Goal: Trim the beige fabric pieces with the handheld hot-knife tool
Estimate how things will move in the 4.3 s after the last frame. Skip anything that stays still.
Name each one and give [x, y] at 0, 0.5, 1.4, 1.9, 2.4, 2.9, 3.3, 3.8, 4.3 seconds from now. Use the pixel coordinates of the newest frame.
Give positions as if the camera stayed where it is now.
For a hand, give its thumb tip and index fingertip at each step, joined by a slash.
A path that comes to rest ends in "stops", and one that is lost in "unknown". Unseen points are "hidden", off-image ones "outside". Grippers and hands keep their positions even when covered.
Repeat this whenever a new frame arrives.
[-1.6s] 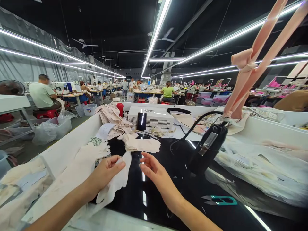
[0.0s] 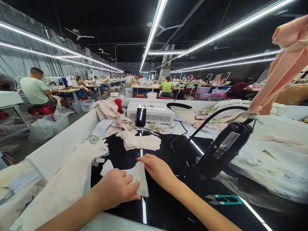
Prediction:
pale beige fabric piece: [132, 176] [133, 176] [131, 175] [130, 179] [126, 179] [124, 179] stops
black handheld hot-knife tool: [225, 149] [225, 149] [225, 149] [206, 142] [196, 166] [193, 167] [188, 168] [190, 169] [191, 168]
left hand: [139, 191]/[135, 184] [140, 200]/[143, 186] [140, 206]/[144, 190] [138, 206]/[145, 196] [149, 212]/[149, 209] [149, 203]/[152, 210] [150, 204]/[153, 209] [150, 197]/[153, 200] [148, 204]/[154, 206]
right hand: [145, 162]/[135, 161] [153, 160]/[144, 157] [217, 160]/[275, 141] [187, 149]/[200, 132] [181, 170]/[186, 161] [178, 174]/[184, 164] [171, 172]/[178, 163] [172, 173]/[179, 163] [173, 174]/[181, 163]

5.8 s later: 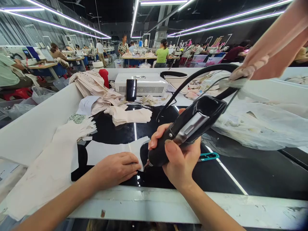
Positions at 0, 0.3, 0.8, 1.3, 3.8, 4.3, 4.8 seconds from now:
pale beige fabric piece: [115, 151] [114, 151] [115, 151] [115, 151] [107, 158] stops
black handheld hot-knife tool: [186, 131] [181, 133] [178, 131] [179, 132] hidden [191, 120] [187, 120]
left hand: [137, 171]/[141, 170] [137, 171]/[142, 169] [137, 171]/[142, 169] [137, 171]/[142, 169] [148, 163]/[150, 157] [146, 164]/[150, 158] [143, 164]/[149, 160]
right hand: [164, 138]/[174, 130] [161, 139]/[172, 129] [157, 136]/[169, 131] [158, 137]/[170, 131] unknown

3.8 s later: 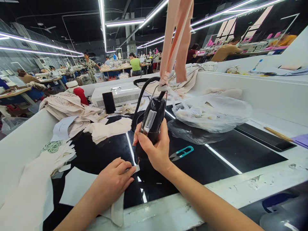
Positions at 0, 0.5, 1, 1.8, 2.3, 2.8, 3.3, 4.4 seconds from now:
black handheld hot-knife tool: hidden [153, 126] [149, 127] [144, 128] [149, 127] [151, 129] [149, 133] [153, 134]
left hand: [133, 176]/[136, 168] [132, 176]/[136, 169] [129, 178]/[134, 172] [128, 179]/[132, 174] [128, 179]/[133, 174] [127, 179]/[132, 174] [127, 179]/[132, 173] [119, 185]/[126, 179]

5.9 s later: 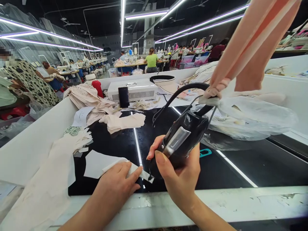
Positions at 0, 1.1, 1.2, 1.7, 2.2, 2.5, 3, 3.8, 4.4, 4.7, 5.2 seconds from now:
black handheld hot-knife tool: [178, 141] [176, 139] [176, 140] [175, 141] [162, 130] [160, 129] [158, 129] [156, 130] [151, 126] [148, 127] [153, 123]
left hand: [133, 180]/[139, 169] [136, 193]/[141, 173] [135, 192]/[140, 174] [136, 195]/[140, 174] [140, 196]/[141, 174] [140, 197]/[141, 174] [139, 193]/[140, 174] [133, 197]/[138, 177] [130, 198]/[137, 178] [131, 199]/[137, 178] [122, 178]/[128, 173]
right hand: [153, 147]/[168, 134] [152, 144]/[167, 132] [153, 144]/[168, 131] [151, 146]/[167, 132] [144, 136]/[155, 126] [143, 134]/[153, 126] [140, 134]/[152, 127] [137, 136]/[151, 127] [134, 133]/[147, 123] [131, 134]/[144, 123] [136, 126]/[148, 124]

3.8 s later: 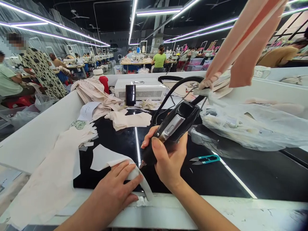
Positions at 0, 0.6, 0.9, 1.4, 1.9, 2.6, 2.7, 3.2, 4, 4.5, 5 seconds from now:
pale beige fabric piece: [116, 160] [114, 159] [113, 158] [116, 159] [116, 165] [115, 165] [115, 165] [117, 165] [115, 165] [113, 165] [113, 166]
black handheld hot-knife tool: [170, 131] [165, 127] [161, 127] [167, 124] [185, 128] [187, 147] [186, 147] [182, 145] [182, 145] [184, 138] [175, 135]
left hand: [136, 195]/[141, 176] [132, 196]/[141, 177] [133, 197]/[141, 177] [126, 175]/[132, 171] [133, 175]/[136, 173] [127, 178]/[136, 179] [127, 177]/[135, 178] [121, 176]/[131, 173] [133, 185]/[140, 183] [132, 182]/[141, 181] [133, 182]/[142, 181]
right hand: [149, 135]/[164, 128] [145, 132]/[159, 123] [143, 133]/[157, 123] [149, 126]/[160, 124] [163, 131]/[175, 130] [161, 154]/[173, 144] [160, 153]/[171, 142] [158, 151]/[168, 138] [158, 151]/[169, 138] [162, 145]/[172, 137] [156, 140]/[164, 134]

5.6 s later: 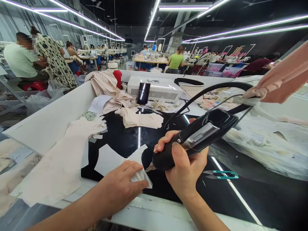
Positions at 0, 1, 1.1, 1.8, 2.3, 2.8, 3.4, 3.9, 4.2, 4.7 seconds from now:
pale beige fabric piece: [119, 162] [135, 186] [136, 185] [130, 183] [131, 183] [131, 180] [133, 182] [135, 185] stops
black handheld hot-knife tool: [194, 139] [207, 153] [206, 153] [202, 154] [201, 154] [205, 153] [205, 153] [207, 154] [207, 153] [201, 146]
left hand: [139, 183]/[148, 183] [133, 180]/[138, 176] [133, 180]/[138, 176] [127, 166]/[136, 167] [127, 167]/[134, 166] [125, 189]/[142, 179] [129, 192]/[141, 181] [134, 187]/[140, 180] [131, 190]/[143, 182] [130, 193]/[143, 184]
right hand: [171, 139]/[182, 137] [178, 155]/[193, 145] [176, 155]/[191, 146] [172, 156]/[193, 135] [171, 155]/[191, 135] [173, 155]/[191, 139] [174, 155]/[191, 144] [173, 156]/[189, 146] [174, 155]/[190, 147] [171, 147]/[188, 135]

